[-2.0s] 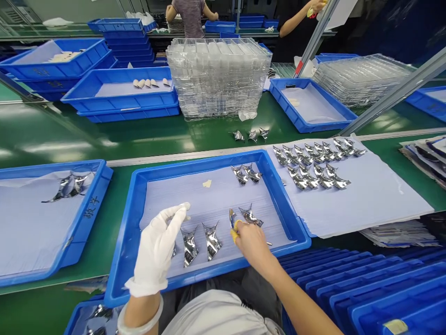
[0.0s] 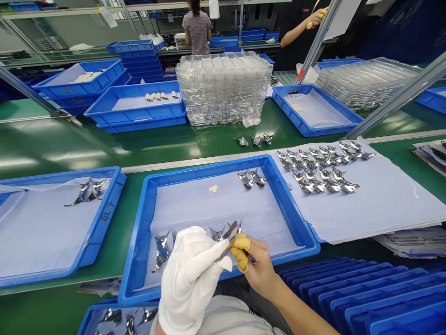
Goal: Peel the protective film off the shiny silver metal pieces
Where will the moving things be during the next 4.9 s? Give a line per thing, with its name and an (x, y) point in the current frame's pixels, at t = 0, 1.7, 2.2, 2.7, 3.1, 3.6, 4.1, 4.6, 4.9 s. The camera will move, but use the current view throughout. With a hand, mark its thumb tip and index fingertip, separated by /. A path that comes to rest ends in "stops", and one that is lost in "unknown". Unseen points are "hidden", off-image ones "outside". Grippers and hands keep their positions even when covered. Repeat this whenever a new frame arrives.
shiny silver metal piece: (229, 239) (223, 258) (222, 256) (220, 250) (223, 247) (233, 238) (235, 231) stops
left hand: (216, 258)/(225, 242) (218, 221)/(214, 221) unknown
right hand: (233, 249)/(231, 262) (232, 249)/(237, 262) (227, 235)/(234, 251) (227, 253)/(236, 271) (230, 254)/(238, 273) (243, 237)/(247, 254) (247, 229)/(247, 243) (246, 230)/(245, 245) (250, 232)/(246, 245)

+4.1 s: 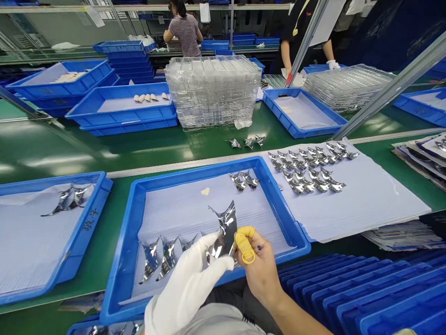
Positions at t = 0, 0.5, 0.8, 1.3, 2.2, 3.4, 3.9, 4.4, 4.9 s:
shiny silver metal piece: (224, 235) (224, 236) (226, 233) (225, 235) (228, 239) (217, 253) (220, 257) (222, 246) (216, 241)
left hand: (231, 255)/(229, 233) (233, 258)/(228, 233) (214, 271)/(214, 253) (233, 254)/(218, 218) (209, 255)/(220, 237) (207, 223)/(202, 217) unknown
right hand: (235, 233)/(236, 247) (235, 234)/(235, 250) (238, 236)/(235, 249) (236, 234)/(239, 249) (241, 254)/(232, 266) (227, 246)/(230, 265) (225, 242)/(234, 257) (231, 250)/(238, 266) (235, 259)/(225, 259)

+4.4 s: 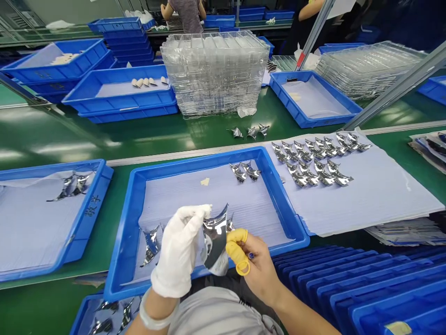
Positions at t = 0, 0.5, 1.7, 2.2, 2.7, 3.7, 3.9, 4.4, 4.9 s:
shiny silver metal piece: (216, 239) (210, 233) (253, 227) stops
shiny silver metal piece: (238, 172) (238, 172) (238, 172) (231, 170) (215, 180) (187, 235) (181, 246) (178, 259) (198, 231)
left hand: (202, 212)/(201, 212) (184, 219)/(195, 213) unknown
right hand: (224, 244)/(232, 259) (229, 252)/(219, 251) (250, 203)/(250, 202) (229, 175)/(231, 169) (218, 183)/(213, 183) (202, 243)/(203, 258) (199, 251)/(209, 262) (192, 268)/(203, 275) (210, 241)/(215, 251)

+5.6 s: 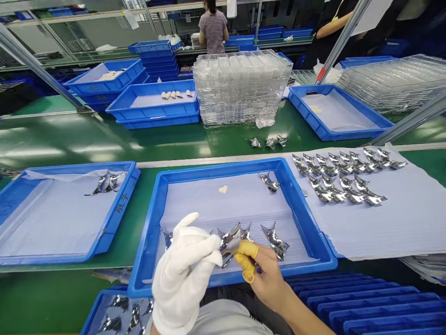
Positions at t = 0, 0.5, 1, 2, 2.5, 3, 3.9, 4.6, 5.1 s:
shiny silver metal piece: (229, 242) (221, 260) (222, 259) (223, 258) (231, 263) (232, 254) (238, 252) (244, 245) (285, 222)
left hand: (208, 251)/(216, 245) (205, 223)/(201, 223) (206, 224)/(201, 222) (208, 220)/(204, 222) unknown
right hand: (240, 254)/(233, 263) (235, 263)/(233, 273) (234, 260)/(235, 269) (234, 259)/(235, 266) (234, 242)/(240, 262) (235, 255)/(240, 267) (241, 260)/(245, 276) (242, 243)/(244, 254) (288, 224)/(287, 223)

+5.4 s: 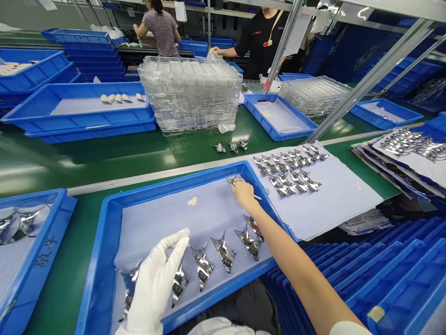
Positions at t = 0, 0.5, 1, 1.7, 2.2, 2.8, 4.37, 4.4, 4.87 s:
shiny silver metal piece: (233, 182) (193, 213) (169, 259) (182, 262) (174, 294) (176, 300) (186, 301) (186, 300) (187, 287)
left hand: (185, 243)/(185, 234) (179, 236)/(181, 225) (174, 244)/(174, 234) (181, 281)/(184, 266) (167, 246)/(165, 246) (174, 249)/(168, 245) (175, 248)/(176, 248) (175, 248)/(176, 248) (175, 271)/(173, 273)
right hand: (232, 190)/(235, 185) (212, 205)/(202, 206) (197, 274)/(185, 270) (204, 264)/(201, 277) (196, 284)/(201, 292) (199, 290)/(204, 286) (197, 300)/(211, 303) (197, 300)/(212, 303) (205, 280)/(214, 293)

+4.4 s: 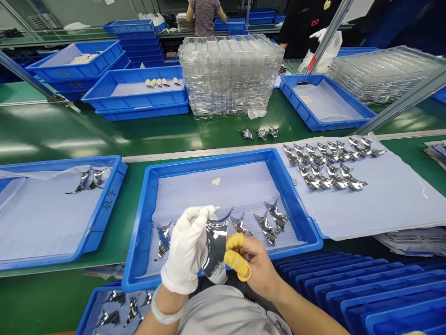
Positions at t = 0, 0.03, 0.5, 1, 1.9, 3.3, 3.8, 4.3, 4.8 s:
shiny silver metal piece: (217, 246) (217, 246) (218, 236) (218, 237) (218, 237) (222, 248) (221, 241) (221, 234) (219, 236)
left hand: (204, 211)/(204, 213) (204, 211)/(204, 213) (204, 228)/(203, 228) (203, 219)/(202, 217) (210, 216)/(203, 204) unknown
right hand: (222, 254)/(232, 263) (222, 254)/(232, 264) (228, 243)/(234, 257) (225, 245)/(234, 260) (224, 244)/(228, 254) (223, 233)/(234, 245) (223, 248)/(236, 256) (233, 250)/(225, 251) (234, 254)/(222, 255)

